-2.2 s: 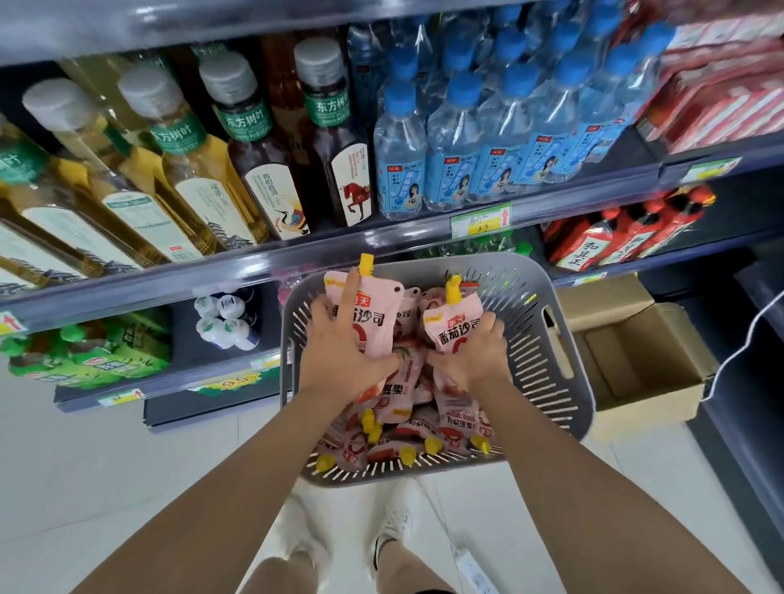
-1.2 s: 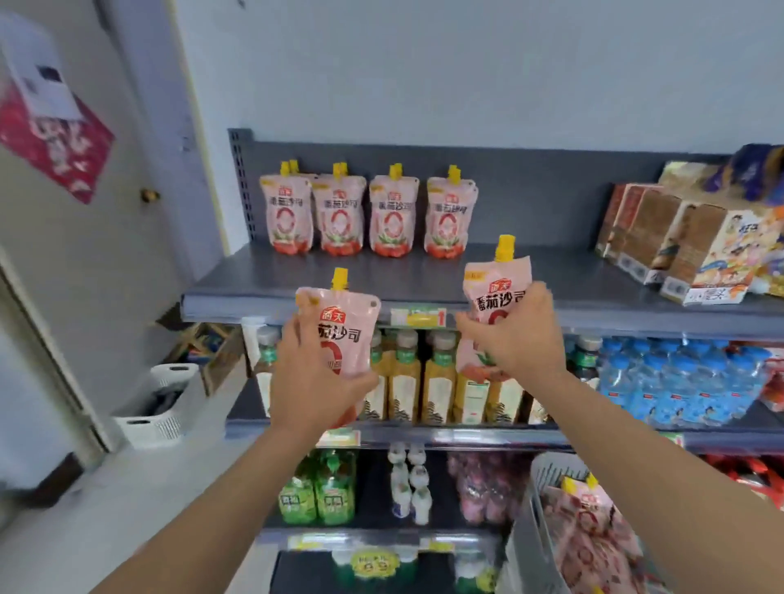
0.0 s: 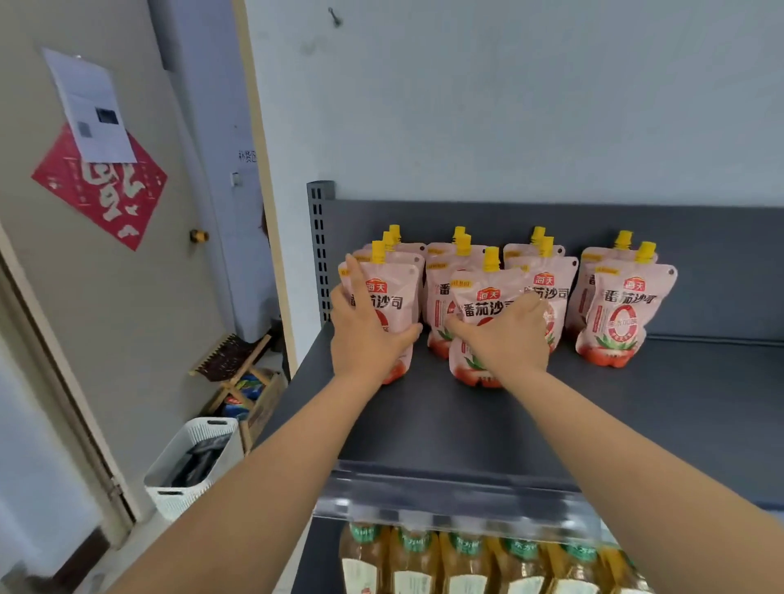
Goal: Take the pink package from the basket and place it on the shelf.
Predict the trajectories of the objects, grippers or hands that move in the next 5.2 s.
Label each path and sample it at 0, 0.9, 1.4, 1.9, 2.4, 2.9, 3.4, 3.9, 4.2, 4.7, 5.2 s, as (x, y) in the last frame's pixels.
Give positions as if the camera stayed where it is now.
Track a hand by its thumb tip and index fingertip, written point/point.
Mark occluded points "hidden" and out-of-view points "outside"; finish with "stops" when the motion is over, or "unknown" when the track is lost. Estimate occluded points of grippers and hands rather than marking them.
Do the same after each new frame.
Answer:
left hand: (422, 323)/(346, 253) (496, 401)/(430, 281) outside outside outside outside outside outside outside outside outside
right hand: (448, 314)/(521, 293) (516, 372)/(605, 315) outside outside outside outside outside outside outside outside outside

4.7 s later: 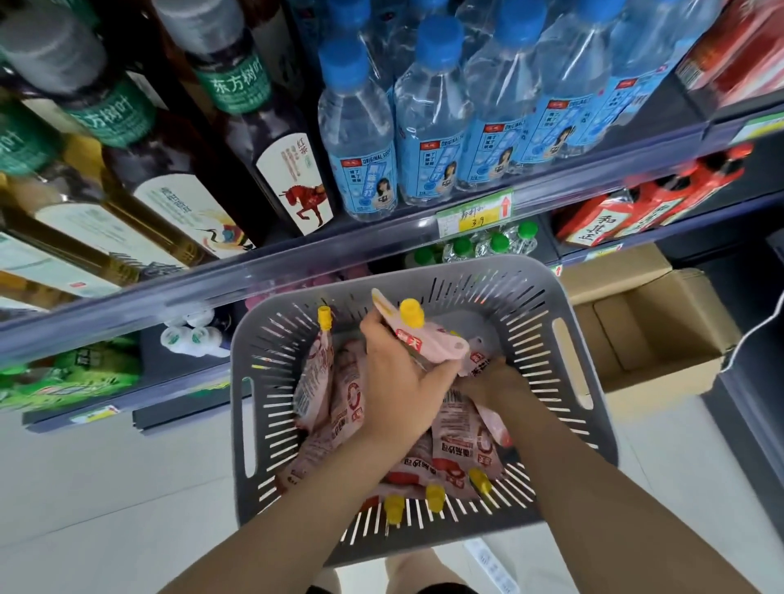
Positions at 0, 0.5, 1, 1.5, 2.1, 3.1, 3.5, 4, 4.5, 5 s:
pink ketchup pouch: (423, 343) (405, 378) (405, 383) (385, 348) outside hidden hidden hidden hidden hidden
pink ketchup pouch: (481, 392) (489, 405) (485, 392) (478, 346) (11, 309) hidden hidden hidden hidden hidden
left hand: (467, 352)/(412, 305) (440, 403)/(374, 343) (413, 429)/(404, 342) (405, 401)/(386, 286) unknown
right hand: (437, 376)/(487, 367) (441, 414)/(480, 385) (455, 407)/(497, 356) (437, 329)/(526, 305) outside/(78, 210) unknown

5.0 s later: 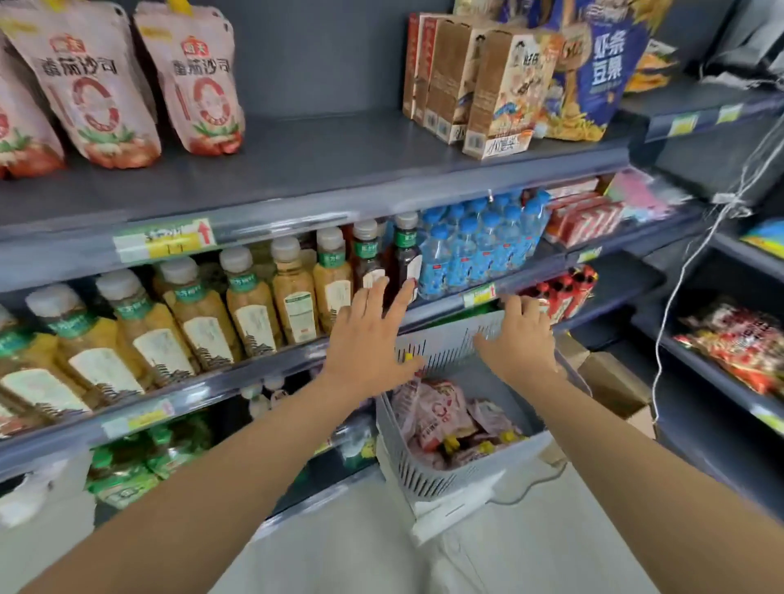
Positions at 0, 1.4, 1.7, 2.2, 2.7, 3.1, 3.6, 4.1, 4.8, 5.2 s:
pink ketchup pouch: hidden (502, 401) (505, 353) (466, 353) (448, 358) (442, 371) (444, 399) stops
pink ketchup pouch: hidden (498, 422) (498, 422) (498, 422) (498, 414) (492, 405) (485, 405) (497, 403) (500, 400) (491, 411)
left hand: (431, 352)/(409, 274) (471, 419)/(468, 374) (491, 403)/(477, 342) (478, 392)/(439, 348) (464, 393)/(420, 360) (467, 403)/(414, 378) (461, 435)/(413, 383) (457, 421)/(438, 370) (454, 431)/(434, 372) (460, 435)/(437, 377)
right hand: (478, 333)/(507, 298) (476, 397)/(489, 420) (485, 339)/(493, 382) (495, 381)/(492, 399) (494, 390)/(487, 396) (467, 406)/(471, 380) (475, 443)/(485, 397) (497, 425)/(497, 393) (492, 405)/(498, 394) (495, 398)/(500, 399)

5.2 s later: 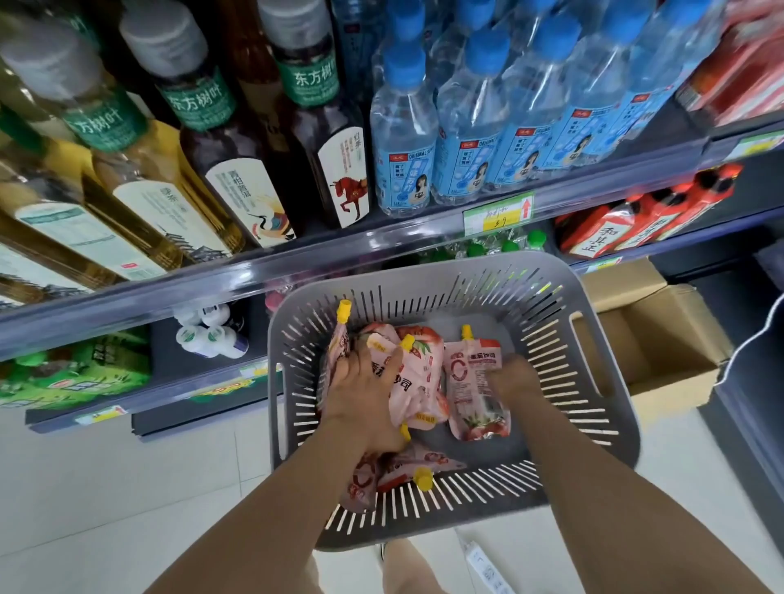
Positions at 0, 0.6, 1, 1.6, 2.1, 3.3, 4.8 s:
pink ketchup pouch: (394, 377) (398, 379) (402, 372) (357, 333) hidden hidden hidden
pink ketchup pouch: (477, 388) (473, 386) (482, 379) (508, 366) hidden hidden hidden
left hand: (408, 435)/(399, 340) (423, 400)/(405, 336) (427, 401)/(405, 327) (389, 410)/(366, 253) unknown
right hand: (488, 370)/(497, 369) (451, 387)/(465, 337) (451, 378)/(480, 328) (451, 364)/(496, 271) unknown

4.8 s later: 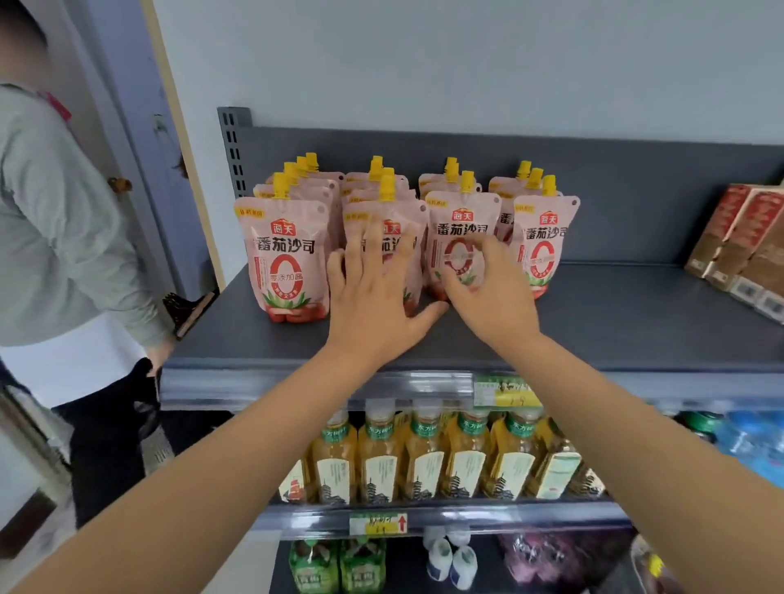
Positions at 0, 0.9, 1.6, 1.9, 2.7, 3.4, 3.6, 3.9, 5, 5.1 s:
left hand: (446, 300)/(404, 223) outside outside outside outside (693, 593)/(693, 563) outside/(695, 557) outside/(676, 563) outside/(693, 565) outside/(698, 574)
right hand: (445, 265)/(463, 236) outside outside outside outside outside outside outside outside outside

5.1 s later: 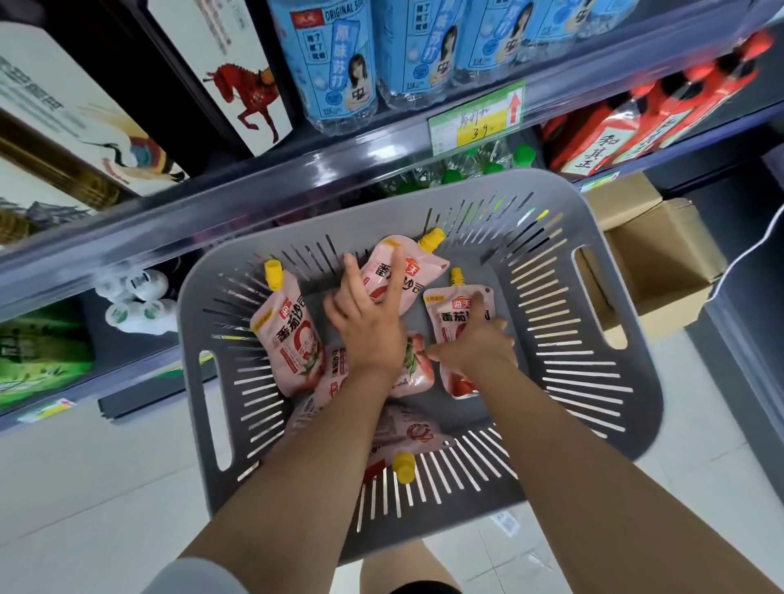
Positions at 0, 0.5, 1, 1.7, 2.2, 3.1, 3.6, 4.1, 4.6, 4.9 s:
pink ketchup pouch: (394, 277) (409, 283) outside hidden hidden hidden hidden hidden hidden hidden
pink ketchup pouch: (462, 338) (502, 313) (440, 362) hidden hidden hidden hidden hidden hidden hidden
pink ketchup pouch: (407, 437) (407, 437) (407, 437) (407, 437) (407, 437) (407, 437) (407, 437) (407, 437) (407, 437) (417, 415)
left hand: (393, 321)/(385, 250) (404, 343)/(413, 243) unknown
right hand: (423, 346)/(480, 292) (463, 328)/(537, 258) (297, 474)/(537, 218) unknown

